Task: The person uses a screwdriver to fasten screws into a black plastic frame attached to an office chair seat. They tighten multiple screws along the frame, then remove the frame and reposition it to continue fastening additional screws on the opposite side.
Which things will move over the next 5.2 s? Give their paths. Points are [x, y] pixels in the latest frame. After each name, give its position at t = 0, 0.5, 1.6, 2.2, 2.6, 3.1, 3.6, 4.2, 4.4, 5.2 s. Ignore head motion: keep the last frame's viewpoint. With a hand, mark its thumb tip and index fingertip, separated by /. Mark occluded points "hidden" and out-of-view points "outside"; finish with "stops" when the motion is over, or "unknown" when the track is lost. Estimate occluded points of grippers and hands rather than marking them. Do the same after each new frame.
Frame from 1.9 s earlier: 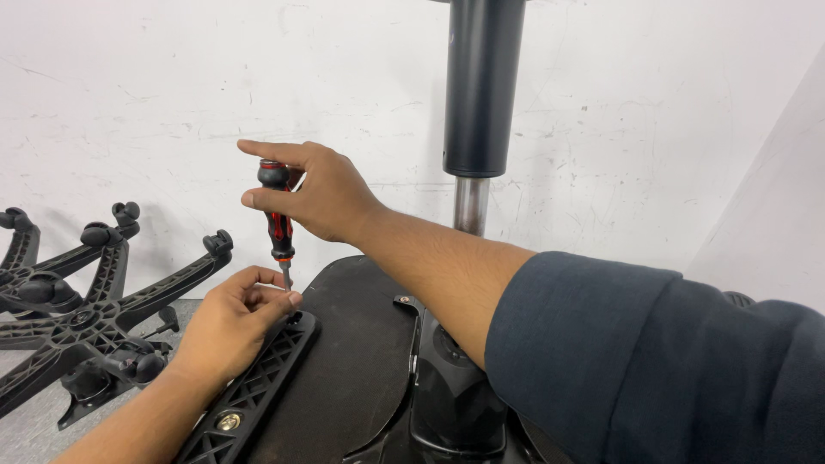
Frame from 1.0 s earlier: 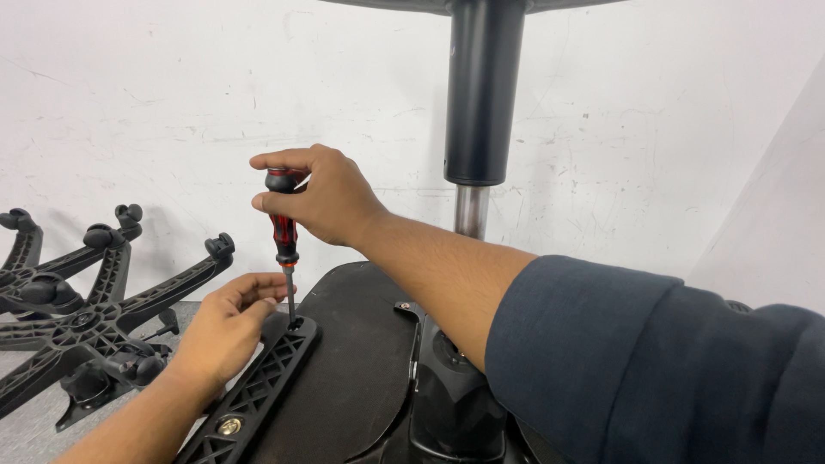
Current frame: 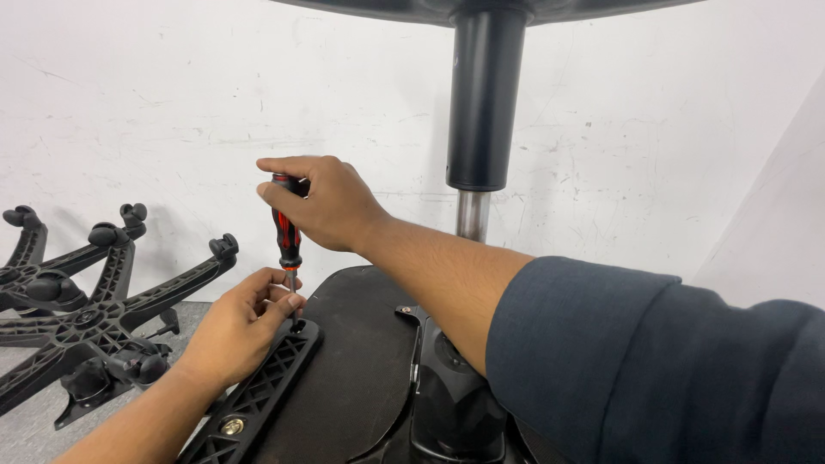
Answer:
red and black screwdriver: [289, 242] [282, 243] [287, 243] [286, 240] [290, 239] [287, 239] [284, 239] [293, 246] [297, 243] [291, 205]
left hand: [300, 297]/[295, 289] [295, 282]/[290, 287] [290, 266]/[302, 265] [291, 257]/[291, 253] [306, 260]/[294, 253] [300, 260]/[294, 257] [291, 258]/[300, 255] [291, 293]/[294, 269] [294, 296]/[299, 284] [287, 374]/[243, 336]
right hand: [269, 195]/[269, 176] [257, 202]/[253, 170] [256, 213]/[263, 178] [276, 210]/[254, 157] [276, 180]/[264, 167] [268, 183]/[258, 174] [257, 189]/[269, 179] [283, 237]/[275, 168] [283, 231]/[280, 159] [259, 199]/[293, 188]

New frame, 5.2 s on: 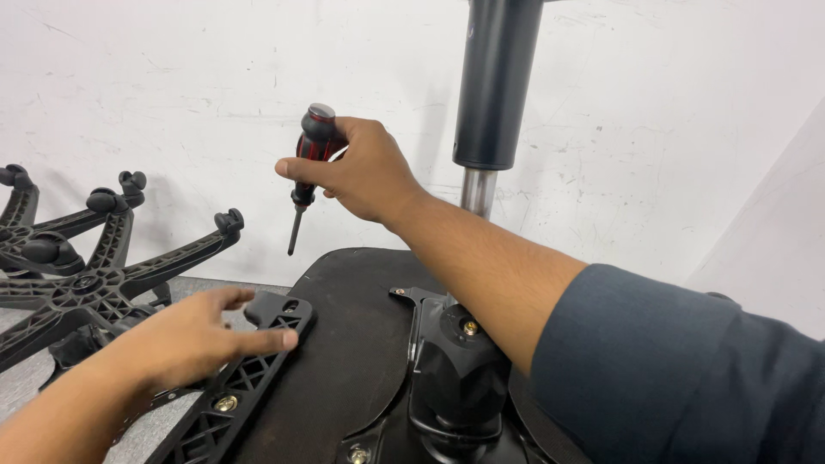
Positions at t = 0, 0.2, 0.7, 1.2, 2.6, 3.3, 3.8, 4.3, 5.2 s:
red and black screwdriver: [307, 177] [302, 177] [217, 195] [188, 243] [66, 321] [54, 339] [53, 347] [35, 346] [74, 352]
left hand: [294, 342]/[250, 305] [265, 421]/[237, 348] outside/[205, 368] outside/[195, 405] [102, 462]/[130, 439] [112, 428]/[118, 417] [115, 422]/[143, 416] [102, 424]/[131, 423] [87, 424]/[156, 404]
right hand: [277, 168]/[309, 160] [266, 153]/[304, 159] [157, 173]/[217, 168] [115, 152]/[187, 210] outside outside outside outside outside

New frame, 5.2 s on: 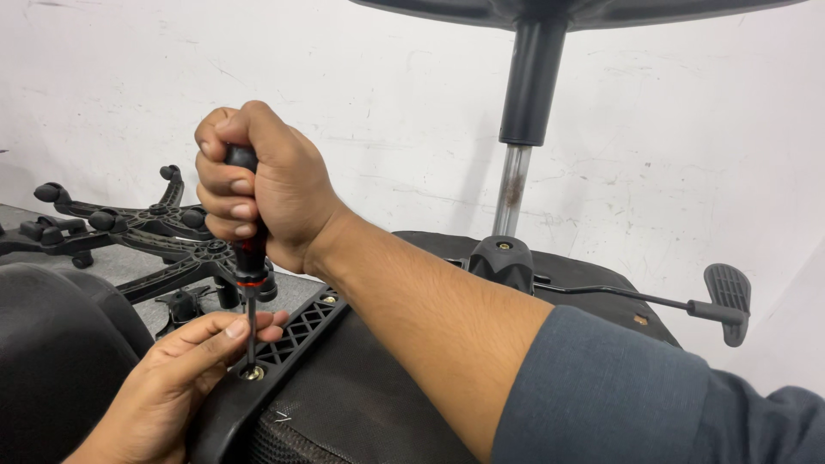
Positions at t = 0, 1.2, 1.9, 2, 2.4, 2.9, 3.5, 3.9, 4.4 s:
red and black screwdriver: [250, 253] [260, 244] [241, 257] [246, 255] [240, 260] [230, 269] [229, 273] [233, 257] [230, 251]
left hand: [235, 314]/[270, 319] [257, 321]/[282, 323] [202, 65]/[254, 87] [263, 98]/[274, 116] [253, 110]/[271, 128] [216, 122]/[243, 138] [205, 127]/[243, 134] [200, 106]/[241, 109] [219, 269]/[290, 313]
right hand: [220, 116]/[223, 157] [234, 126]/[154, 70] [205, 116]/[230, 168] [222, 119]/[212, 155] [217, 121]/[198, 156] [196, 144]/[197, 188] [192, 150]/[196, 195] [187, 124]/[191, 169] [191, 109]/[180, 160]

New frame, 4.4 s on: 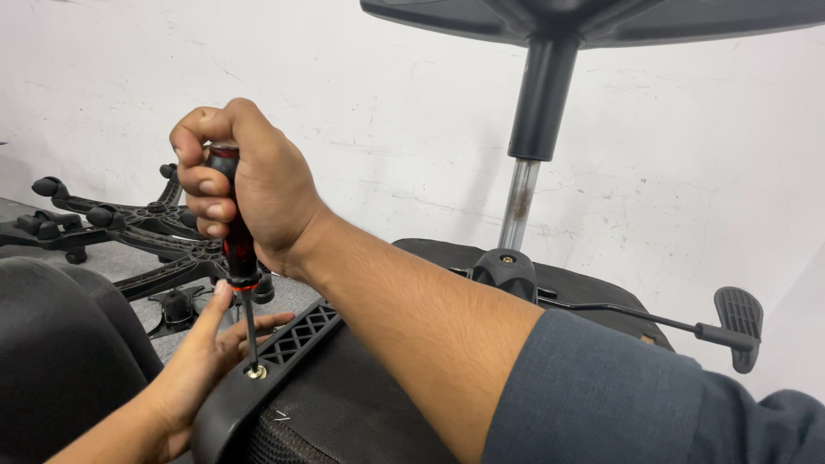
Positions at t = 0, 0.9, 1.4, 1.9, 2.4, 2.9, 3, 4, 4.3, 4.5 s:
red and black screwdriver: [240, 254] [257, 274] [269, 184] [310, 218] [263, 272] [212, 300] [211, 303] [223, 274] [259, 245] [273, 239]
metal screw: hidden hidden hidden hidden hidden hidden outside [150, 349] [152, 302] [184, 288]
left hand: [225, 271]/[293, 318] [261, 298]/[302, 330] [278, 294]/[299, 318] [274, 303]/[295, 323] [147, 388]/[158, 402] outside outside [138, 352]/[157, 351] [152, 311]/[147, 310] [186, 298]/[185, 294]
right hand: [210, 115]/[197, 163] [240, 128]/[241, 177] [260, 23]/[266, 70] [363, 176]/[369, 170] [314, 217]/[304, 241] [259, 236]/[256, 251] [257, 237]/[256, 253] [289, 240]/[277, 251] [312, 239]/[297, 248] [325, 225]/[318, 239]

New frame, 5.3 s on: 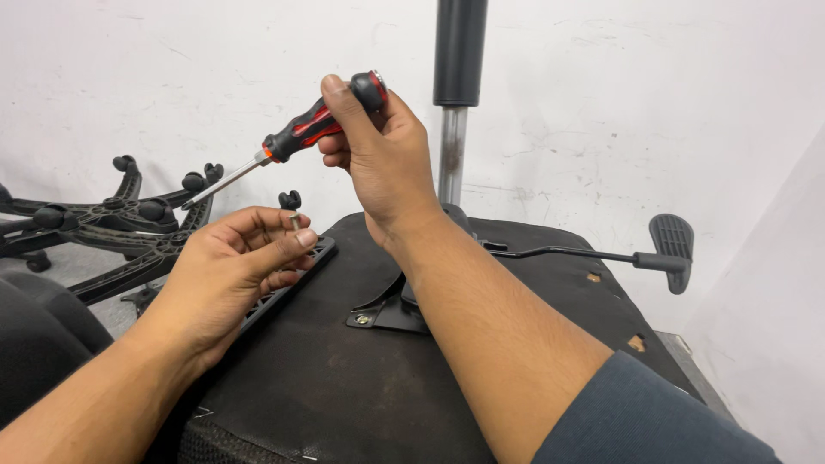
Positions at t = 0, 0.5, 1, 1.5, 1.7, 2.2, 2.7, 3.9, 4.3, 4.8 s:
red and black screwdriver: [297, 135] [501, 124] [689, 249] [717, 364] [698, 411] outside outside outside outside outside
black plastic armrest frame: hidden hidden [624, 436] [624, 436] [624, 436] [624, 436] [624, 436] [661, 425] [669, 408] [678, 421]
metal screw: [297, 223] [467, 168] [688, 277] [683, 368] [653, 369] [643, 350] [634, 333] [642, 338] [648, 338] [652, 341]
left hand: [305, 236]/[306, 230] [481, 182]/[495, 164] [699, 291]/[708, 285] [688, 373]/[670, 379] [658, 373]/[637, 376] [615, 338]/[594, 345] [638, 335]/[623, 347] [642, 338]/[633, 354] [646, 338]/[638, 351] [654, 345]/[642, 355]
right hand: [329, 81]/[329, 110] [588, 70]/[542, 107] [760, 214]/[715, 226] [779, 347]/[746, 350] [752, 390]/[721, 394] [641, 453]/outside outside outside outside outside

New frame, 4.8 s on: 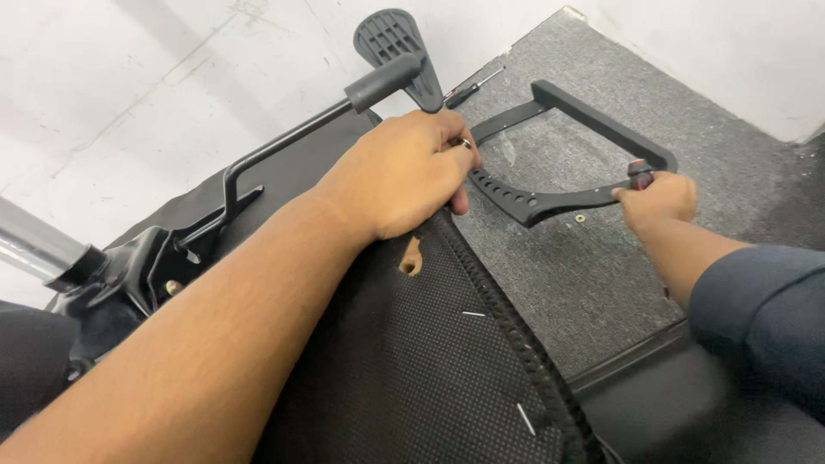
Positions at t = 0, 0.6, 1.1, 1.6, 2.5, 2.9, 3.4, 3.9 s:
red and black screwdriver: [642, 180] [651, 239] [637, 219] [679, 222] [613, 239] [620, 224] [651, 230] [719, 243]
black plastic armrest frame: [565, 155] [582, 165] [591, 167] [598, 176] [561, 187] [532, 168] [588, 286] outside
metal screw: [464, 143] [465, 148] [470, 153] [473, 147] [464, 145] [464, 146] [432, 168] [394, 195]
left hand: [467, 156]/[469, 167] [467, 160]/[469, 171] [462, 165]/[476, 177] [465, 160]/[480, 173] [461, 160]/[472, 168] [458, 163]/[461, 181] [430, 184]/[417, 178] [394, 211]/[408, 193]
right hand: [627, 194]/[639, 194] [630, 212]/[639, 207] [623, 234]/[642, 244] [658, 253]/[710, 246] [607, 257]/[638, 255] [586, 210]/[597, 210] [590, 241]/[608, 239] [623, 319]/[642, 290]

